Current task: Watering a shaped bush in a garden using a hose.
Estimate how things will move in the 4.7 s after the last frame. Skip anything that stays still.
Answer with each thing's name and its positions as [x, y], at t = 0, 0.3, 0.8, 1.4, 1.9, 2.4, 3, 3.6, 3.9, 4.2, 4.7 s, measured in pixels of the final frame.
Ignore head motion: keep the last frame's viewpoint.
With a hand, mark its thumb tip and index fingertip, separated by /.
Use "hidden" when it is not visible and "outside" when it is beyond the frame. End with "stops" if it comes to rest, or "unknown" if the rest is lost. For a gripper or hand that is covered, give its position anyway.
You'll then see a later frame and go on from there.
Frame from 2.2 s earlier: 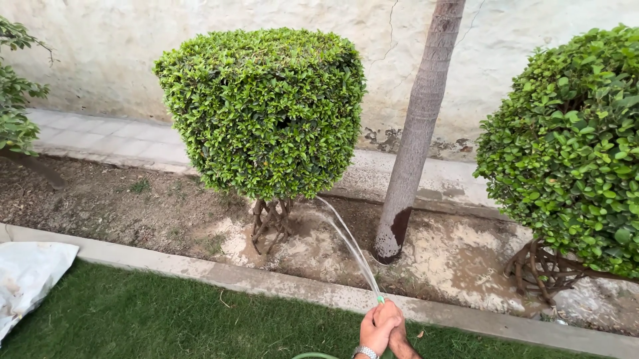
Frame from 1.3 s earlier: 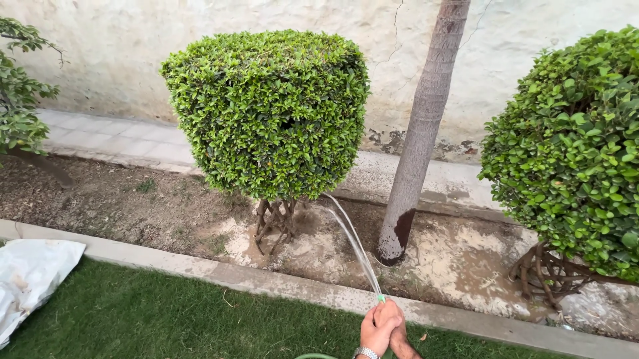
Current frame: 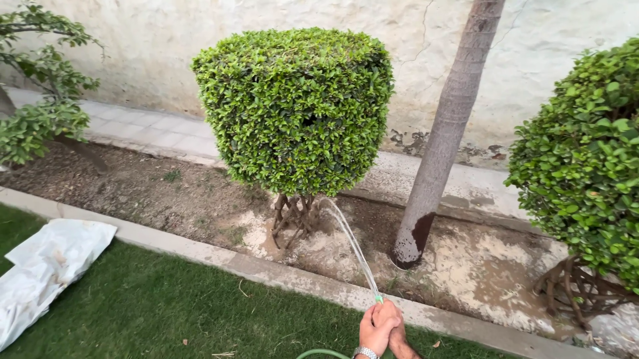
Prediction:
green garden hose: [378, 299] [371, 299] [360, 298] [341, 299] [338, 299] [338, 305] [330, 303] [321, 304] [319, 304] [318, 304] [305, 300]
left hand: [397, 319]/[379, 304] [390, 319]/[373, 305] [360, 306]/[360, 304] [341, 310]/[348, 310] [338, 312]/[340, 320] [338, 313]/[348, 326] [331, 309]/[333, 306] [324, 311]/[328, 309] [322, 313]/[327, 311] [321, 315]/[325, 311] [307, 310]/[314, 307]
right hand: [378, 303]/[381, 307] [371, 302]/[373, 306] [359, 301]/[360, 308] [341, 299]/[338, 310] [338, 300]/[333, 311] [338, 307]/[335, 322] [333, 306]/[323, 318] [327, 308]/[323, 322] [324, 308]/[323, 321] [322, 309]/[324, 322] [309, 304]/[311, 315]

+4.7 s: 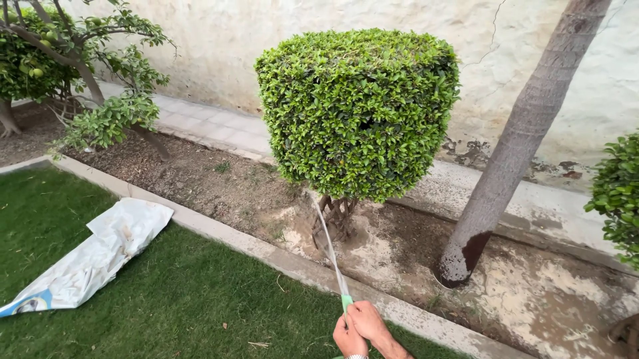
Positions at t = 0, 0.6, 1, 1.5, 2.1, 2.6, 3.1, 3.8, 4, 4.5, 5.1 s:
green garden hose: [346, 302] [330, 290] [329, 256] [321, 236] [322, 237] [322, 243] [316, 239] [300, 233] [299, 230] [291, 229] [288, 226]
left hand: [348, 313]/[354, 310] [331, 300]/[338, 299] [331, 264]/[338, 265] [323, 242]/[330, 244] [321, 242]/[325, 251] [318, 246]/[320, 254] [310, 239]/[310, 248] [296, 236]/[299, 242] [294, 233]/[299, 237] [288, 233]/[294, 236] [286, 230]/[291, 234]
right hand: [350, 307]/[352, 318] [332, 294]/[335, 305] [331, 258]/[333, 267] [322, 235]/[323, 245] [323, 236]/[321, 247] [323, 245]/[317, 252] [321, 243]/[314, 250] [301, 235]/[294, 238] [301, 233]/[294, 237] [292, 231]/[285, 235] [287, 227]/[281, 232]

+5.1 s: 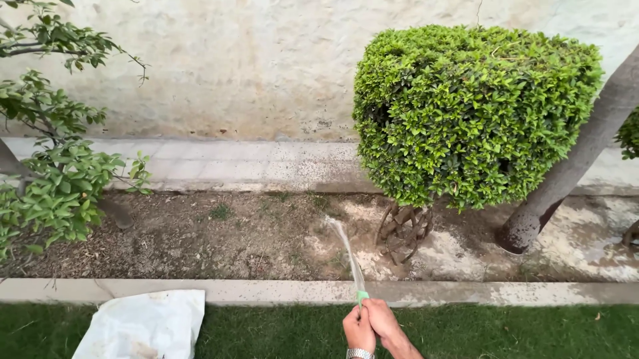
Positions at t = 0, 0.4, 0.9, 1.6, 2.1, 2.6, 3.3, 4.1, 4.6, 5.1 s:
green garden hose: [362, 298] [364, 303] [371, 311] [366, 318] [375, 321] [383, 326] [371, 318] [370, 317] [396, 324] [428, 339]
left hand: [365, 305]/[370, 307] [365, 311]/[371, 315] [370, 319]/[377, 321] [364, 326]/[371, 330] [374, 329]/[379, 333] [382, 334]/[387, 338] [370, 326]/[376, 329] [370, 322]/[373, 334] [396, 328]/[397, 337] [412, 351]/[415, 345]
right hand: [365, 301]/[357, 311] [366, 308]/[360, 319] [372, 315]/[366, 326] [367, 320]/[359, 333] [376, 324]/[368, 335] [385, 329]/[375, 340] [372, 322]/[365, 333] [377, 335]/[369, 338] [399, 342]/[390, 338] [434, 350]/[425, 348]

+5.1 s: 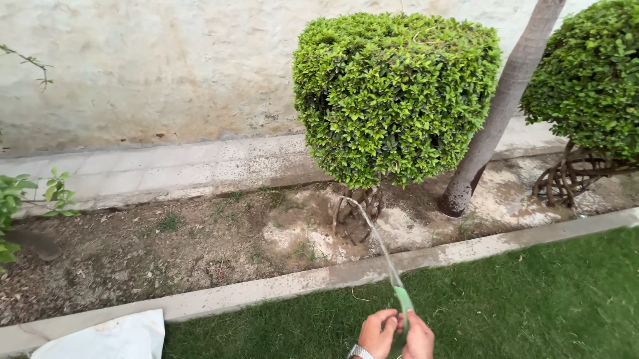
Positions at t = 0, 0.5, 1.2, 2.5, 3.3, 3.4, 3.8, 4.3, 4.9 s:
green garden hose: [404, 302] [427, 295] [419, 299] [426, 299] [385, 272] [378, 270] [345, 275] [341, 298] [341, 302]
left hand: [393, 318]/[394, 312] [393, 326]/[394, 318] [389, 324]/[390, 314] [393, 330]/[393, 320] [373, 303]/[373, 289] [367, 302]/[365, 287] [328, 300]/[329, 303] [315, 312]/[326, 316] [317, 316]/[329, 322]
right hand: [411, 311]/[403, 311] [433, 300]/[426, 300] [423, 302]/[417, 307] [431, 302]/[425, 307] [390, 273]/[382, 276] [383, 273]/[375, 275] [347, 278]/[335, 283] [345, 298]/[334, 300] [344, 307]/[335, 310]

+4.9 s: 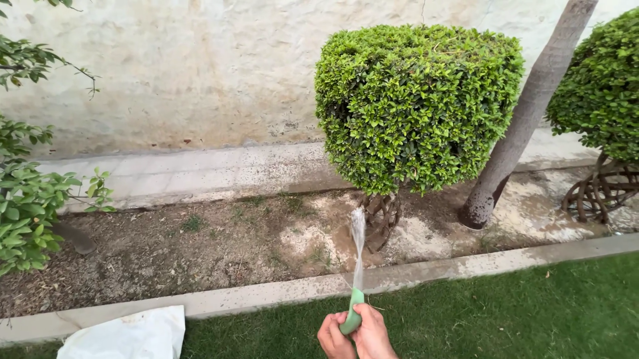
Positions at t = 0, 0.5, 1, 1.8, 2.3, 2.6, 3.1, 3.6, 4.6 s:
green garden hose: [356, 302] [354, 312] [365, 311] [391, 309] [384, 300] [383, 302] [383, 301] [382, 303] [371, 303]
left hand: [333, 315]/[344, 321] [339, 328]/[340, 326] [355, 332]/[351, 327] [369, 328]/[371, 325] [361, 314]/[366, 311] [359, 315]/[363, 313] [361, 313]/[370, 315] [361, 317]/[371, 327] [352, 319]/[365, 323]
right hand: [359, 306]/[350, 309] [354, 315]/[349, 320] [366, 315]/[360, 320] [396, 312]/[389, 315] [388, 302]/[381, 306] [384, 302]/[375, 307] [386, 306]/[377, 315] [384, 304]/[376, 307] [372, 303]/[364, 307]

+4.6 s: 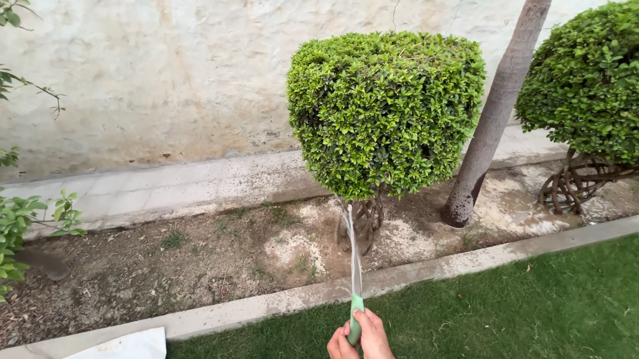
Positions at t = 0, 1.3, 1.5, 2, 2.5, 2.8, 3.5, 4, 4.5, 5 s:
green garden hose: [356, 309] [359, 310] [357, 310] [356, 311] [356, 310] [356, 311] [356, 296] [356, 300] [354, 305] [351, 310]
left hand: [340, 327]/[353, 330] [344, 331]/[344, 330] [344, 331]/[345, 331] [341, 330]/[354, 329] [345, 328]/[353, 337] [345, 329]/[355, 335] [360, 312]/[359, 310] [357, 310]/[360, 315] [354, 310]/[358, 321] [350, 316]/[353, 325]
right hand: [356, 310]/[349, 314] [357, 311]/[351, 315] [357, 310]/[350, 315] [356, 312]/[351, 318] [357, 309]/[355, 318] [358, 309]/[355, 316] [358, 299]/[347, 298] [357, 303]/[350, 307] [361, 307]/[351, 317] [359, 316]/[349, 323]

